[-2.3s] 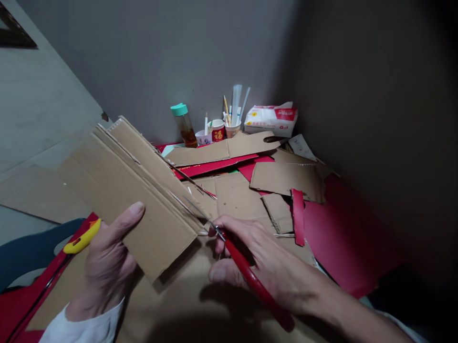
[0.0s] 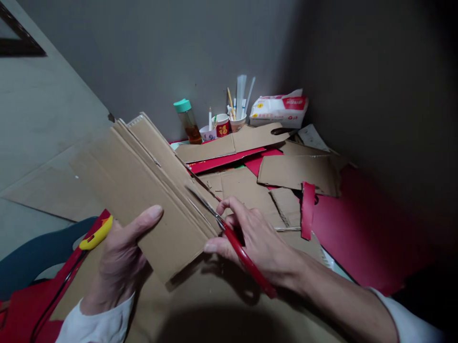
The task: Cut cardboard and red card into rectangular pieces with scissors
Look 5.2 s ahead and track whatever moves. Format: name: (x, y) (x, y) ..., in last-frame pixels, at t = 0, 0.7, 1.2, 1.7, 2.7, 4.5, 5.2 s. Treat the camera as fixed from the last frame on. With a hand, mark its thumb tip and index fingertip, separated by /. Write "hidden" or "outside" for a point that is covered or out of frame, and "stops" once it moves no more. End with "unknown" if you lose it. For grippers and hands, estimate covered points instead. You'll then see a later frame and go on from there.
red-handled scissors: (230, 236) (228, 236) (235, 241) (228, 234) (232, 228) (340, 160) (242, 238)
cardboard piece with one red side: (147, 198) (143, 197) (162, 215) (156, 205) (175, 218) (249, 157) (187, 246)
left hand: (163, 207)/(152, 188) (166, 211)/(152, 184) (178, 219)/(165, 192) (178, 216)/(170, 195) (191, 227)/(174, 197) unknown
right hand: (201, 243)/(220, 221) (200, 235)/(209, 216) (202, 247)/(218, 221) (200, 235)/(218, 231) (204, 232)/(215, 229) (284, 214)/(278, 149) (202, 244)/(214, 247)

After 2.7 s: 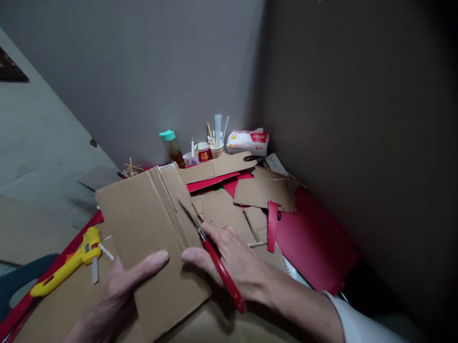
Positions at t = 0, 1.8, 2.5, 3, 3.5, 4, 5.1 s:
red-handled scissors: (209, 248) (273, 189) (215, 255) (212, 261) (214, 264) stops
cardboard piece with one red side: (156, 243) (217, 186) (166, 268) (172, 267) stops
right hand: (182, 253)/(194, 251) (239, 229)/(239, 180) (180, 262)/(192, 268) (178, 268)/(201, 272) (177, 271)/(173, 253) (180, 262)/(190, 275) (184, 256)/(184, 241)

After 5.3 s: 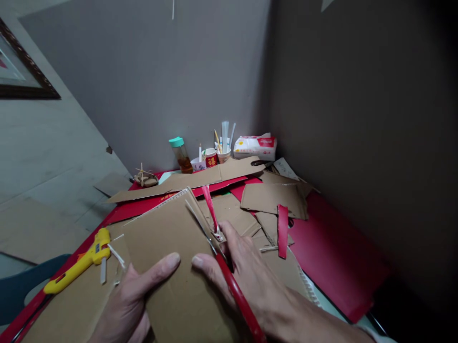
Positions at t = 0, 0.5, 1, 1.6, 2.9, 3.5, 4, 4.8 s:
red-handled scissors: (222, 263) (226, 264) (230, 259) (232, 254) (321, 316) hidden hidden outside
cardboard piece with one red side: (177, 272) (183, 265) (194, 280) (199, 283) (174, 252) (177, 250) (132, 268) (172, 319)
narrow red-backed cardboard strip: (210, 206) (215, 206) (223, 212) (217, 219) (251, 303) hidden hidden hidden
left hand: (184, 259)/(167, 229) (191, 263)/(180, 236) (192, 261)/(196, 239) (199, 262)/(197, 232) (155, 235)/(163, 223) (157, 223)/(169, 216) (115, 244)/(138, 231) (179, 290)/(191, 260)
right hand: (194, 254)/(207, 243) (195, 259)/(214, 203) (196, 253)/(206, 223) (201, 241)/(217, 263) (253, 281)/(245, 279) unknown

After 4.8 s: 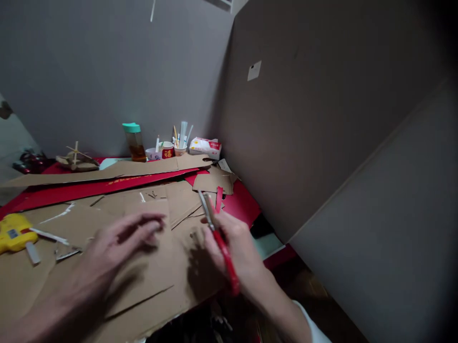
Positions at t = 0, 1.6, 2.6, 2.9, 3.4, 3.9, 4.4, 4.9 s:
red-handled scissors: (220, 242) (151, 208) (148, 205) (152, 210) (173, 182) (175, 183) (185, 178) (188, 182)
cardboard piece with one red side: (142, 255) (142, 255) (142, 255) (142, 255) (142, 255) (142, 255) (149, 222) (135, 180)
left hand: (159, 222)/(161, 214) (152, 209)/(146, 204) (147, 199)/(142, 199) (150, 200)/(150, 198) (146, 192)/(149, 196) (159, 214)/(152, 203) (127, 192)/(118, 197) (93, 171)/(79, 180)
right hand: (205, 229)/(201, 233) (248, 239)/(237, 226) (251, 269)/(236, 252) (177, 205)/(170, 206) (190, 174)/(179, 180) (179, 189)/(176, 180) (200, 170)/(188, 173) (189, 174)/(185, 173)

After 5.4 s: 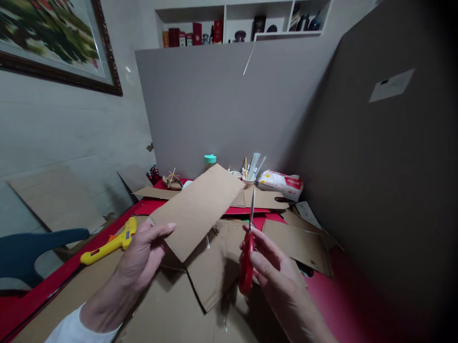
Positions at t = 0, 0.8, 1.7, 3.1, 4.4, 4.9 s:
red-handled scissors: (249, 246) (258, 250) (265, 248) (261, 250) (240, 271) (249, 274)
cardboard piece with one red side: (198, 210) (219, 209) (223, 215) (221, 226) (198, 237) (177, 217)
left hand: (179, 223)/(173, 213) (219, 252)/(225, 250) (211, 250)/(198, 268) (207, 252)/(212, 247) (198, 240)/(196, 230) (182, 223)/(179, 205)
right hand: (251, 249)/(246, 228) (241, 260)/(248, 230) (251, 250)/(257, 235) (251, 250)/(253, 235) (226, 271)/(230, 256) (229, 284)/(232, 257)

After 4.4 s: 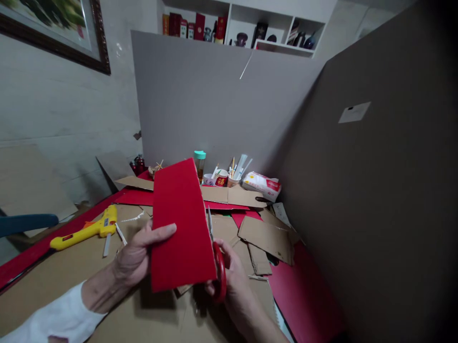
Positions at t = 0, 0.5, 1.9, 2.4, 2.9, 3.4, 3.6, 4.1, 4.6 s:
red-handled scissors: (217, 257) (224, 259) (215, 272) (214, 275) (216, 273) stops
cardboard piece with one red side: (181, 225) (163, 204) (167, 210) (166, 209) (166, 203) (169, 211) (171, 215) (177, 221) (177, 225)
left hand: (181, 228)/(180, 220) (167, 211)/(164, 195) (169, 215)/(168, 199) (168, 214)/(168, 197) (168, 213)/(166, 196) (170, 217)/(172, 201) (170, 222)/(173, 204) (180, 230)/(180, 213) (182, 232)/(181, 215)
right hand: (204, 256)/(209, 246) (206, 266)/(210, 245) (200, 266)/(201, 267) (196, 276)/(204, 274) (198, 270)/(204, 271) (202, 265)/(212, 284) (207, 264)/(215, 285) (196, 266)/(199, 273) (202, 261)/(209, 282)

